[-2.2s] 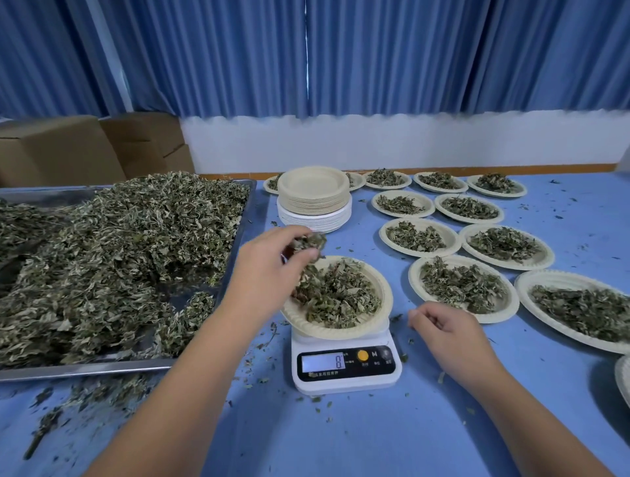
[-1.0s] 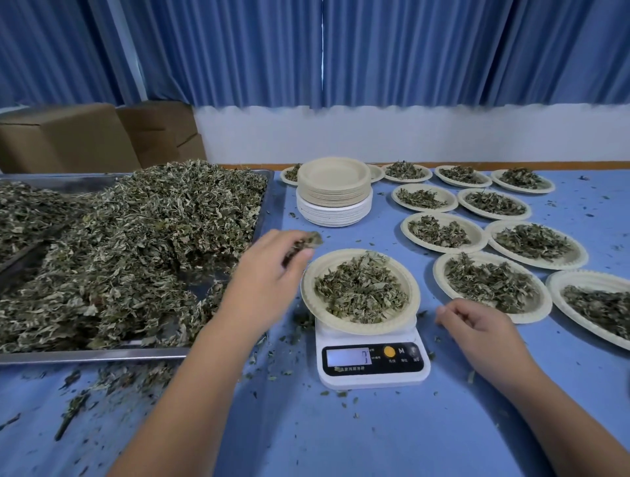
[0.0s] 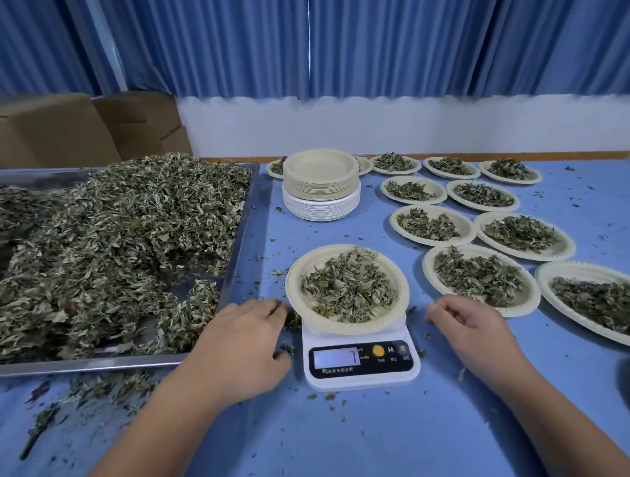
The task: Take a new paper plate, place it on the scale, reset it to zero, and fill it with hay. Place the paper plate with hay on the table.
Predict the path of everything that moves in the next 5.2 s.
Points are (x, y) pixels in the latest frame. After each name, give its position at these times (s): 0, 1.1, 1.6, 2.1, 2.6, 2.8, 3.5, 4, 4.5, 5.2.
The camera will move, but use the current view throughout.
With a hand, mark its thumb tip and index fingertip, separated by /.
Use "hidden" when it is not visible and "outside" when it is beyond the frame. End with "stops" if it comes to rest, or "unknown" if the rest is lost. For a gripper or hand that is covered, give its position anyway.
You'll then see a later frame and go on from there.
beige paper plate: (348, 290) (348, 290) (348, 290) (348, 290) (350, 290) (368, 274) (563, 174) (579, 208) (572, 209) (553, 201)
left hand: (290, 339)/(293, 296) (284, 314)/(291, 316) (225, 269)/(231, 266) (235, 262)/(241, 256) (297, 272)/(303, 282) (308, 262)/(326, 270) (451, 160)/(459, 166) (445, 175)/(458, 179) (439, 177)/(452, 182) (418, 175)/(432, 178)
right hand: (429, 304)/(433, 327) (429, 305)/(431, 328) (429, 305)/(434, 329) (429, 303)/(425, 320) (408, 286)/(401, 304) (422, 279)/(415, 285) (614, 196)/(617, 195) (611, 221)/(606, 220) (596, 209)/(600, 211) (573, 195)/(567, 200)

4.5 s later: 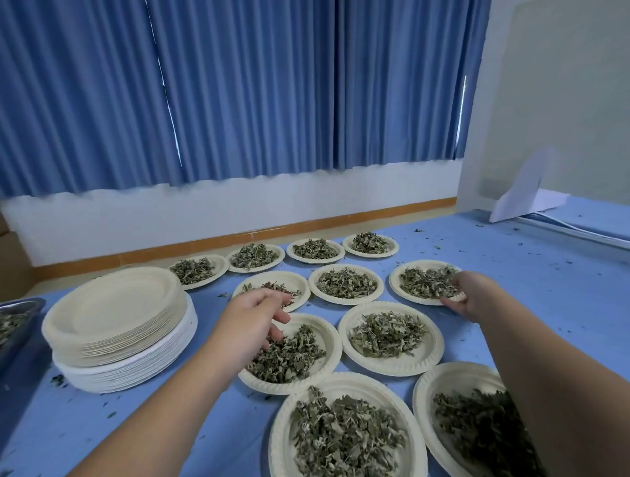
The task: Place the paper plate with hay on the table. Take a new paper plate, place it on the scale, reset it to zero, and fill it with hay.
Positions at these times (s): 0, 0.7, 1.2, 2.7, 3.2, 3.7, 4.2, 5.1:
beige paper plate: (429, 282) (412, 277) stops
beige paper plate: (113, 306) (113, 306) (113, 306) (49, 339) outside outside outside outside
left hand: (275, 293)/(293, 296) (240, 303)/(259, 303) outside outside outside outside outside outside
right hand: (448, 282)/(452, 280) (423, 275)/(422, 278) (275, 296)/(266, 303) (26, 410)/(28, 401) outside outside outside outside

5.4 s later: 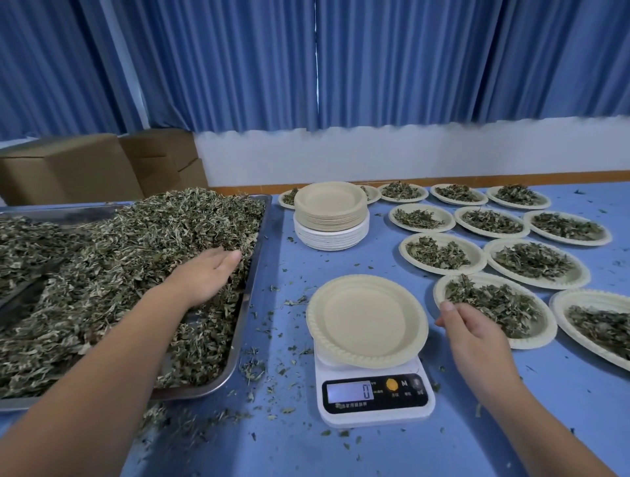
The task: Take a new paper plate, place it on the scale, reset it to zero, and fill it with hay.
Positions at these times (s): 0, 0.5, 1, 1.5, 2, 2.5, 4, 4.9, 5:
handful of hay: hidden hidden hidden (214, 351) (211, 348) (198, 324) (365, 316) stops
left hand: (240, 252)/(232, 249) (250, 261)/(242, 265) (243, 313)/(243, 305) (232, 352)/(229, 332) (229, 331)/(221, 323) (213, 300)/(205, 292) (307, 268)/(327, 256) (380, 303)/(368, 266) (385, 309)/(374, 274)

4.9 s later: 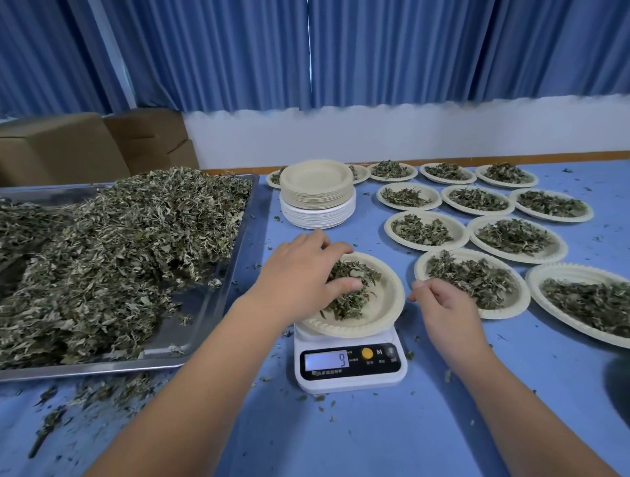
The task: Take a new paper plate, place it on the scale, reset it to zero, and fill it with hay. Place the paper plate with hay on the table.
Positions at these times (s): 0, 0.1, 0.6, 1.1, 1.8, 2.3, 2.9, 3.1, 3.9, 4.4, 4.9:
beige paper plate: (351, 295) (351, 295) (351, 295) (351, 295) (351, 295) (351, 295) (351, 295) (351, 295) (401, 266) (594, 249) outside
handful of hay: (349, 289) (349, 289) (349, 289) (349, 289) (349, 289) (349, 289) (349, 289) (349, 289) (396, 263) (582, 245) outside
small clump of hay: hidden hidden (365, 255) (357, 253) (334, 236) (201, 250) hidden hidden hidden hidden hidden
left hand: (360, 277)/(350, 242) (365, 283)/(357, 250) (358, 248)/(357, 245) (360, 247)/(338, 252) (316, 231)/(324, 228) (207, 254)/(194, 237) (285, 268)/(288, 253) (296, 284)/(285, 263) (357, 255)/(367, 255) (478, 224)/(490, 228) (499, 248)/(514, 248)
right hand: (418, 282)/(416, 306) (418, 281)/(417, 305) (418, 282)/(415, 306) (420, 283)/(414, 306) (419, 283)/(413, 306) (424, 285)/(423, 311) (411, 285)/(413, 310) (405, 287)/(421, 318) (467, 264)/(460, 286) outside outside

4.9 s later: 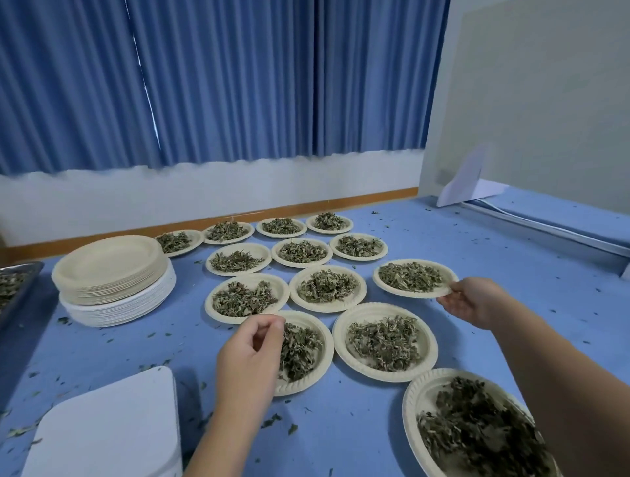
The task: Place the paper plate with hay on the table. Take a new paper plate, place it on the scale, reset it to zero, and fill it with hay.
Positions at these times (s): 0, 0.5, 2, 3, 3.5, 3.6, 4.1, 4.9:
beige paper plate: (415, 278) (403, 282) hidden hidden hidden (326, 305) stops
beige paper plate: (108, 262) (108, 262) (108, 262) (85, 260) (78, 280) (91, 326) (129, 418) (131, 417)
handful of hay: (411, 276) (401, 280) hidden hidden hidden hidden (363, 286) (363, 286)
left hand: (279, 320)/(288, 319) (281, 322)/(289, 323) outside outside outside outside outside outside
right hand: (452, 288)/(446, 289) (435, 293)/(436, 293) (108, 285)/(111, 276) (101, 270)/(78, 277) (78, 321)/(71, 318) (87, 371)/(76, 368) outside/(80, 476) (217, 377)/(202, 394)

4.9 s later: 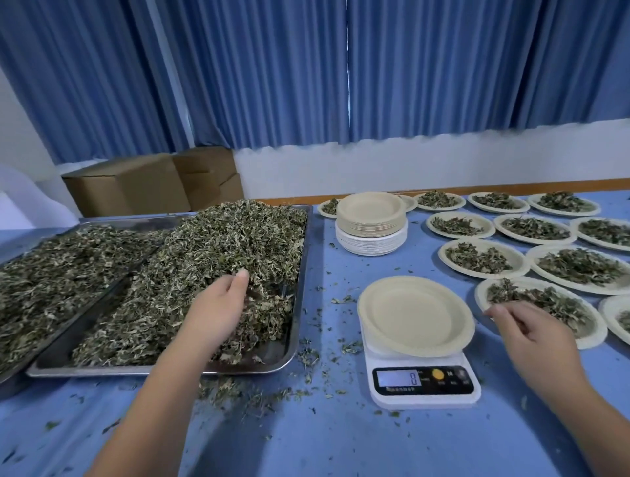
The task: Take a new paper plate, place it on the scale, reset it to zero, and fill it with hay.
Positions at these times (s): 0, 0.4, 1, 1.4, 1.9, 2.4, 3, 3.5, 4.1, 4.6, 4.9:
handful of hay: hidden hidden hidden hidden (267, 327) (321, 258) (427, 314) (411, 319) stops
left hand: (248, 268)/(245, 276) (270, 263)/(269, 286) (308, 310)/(291, 316) (301, 335)/(289, 328) (288, 313)/(276, 311) (338, 245)/(332, 262) (451, 305)/(435, 276) (341, 285)/(350, 279) (290, 314)/(277, 317) (299, 318)/(282, 336) (307, 325)/(287, 348)

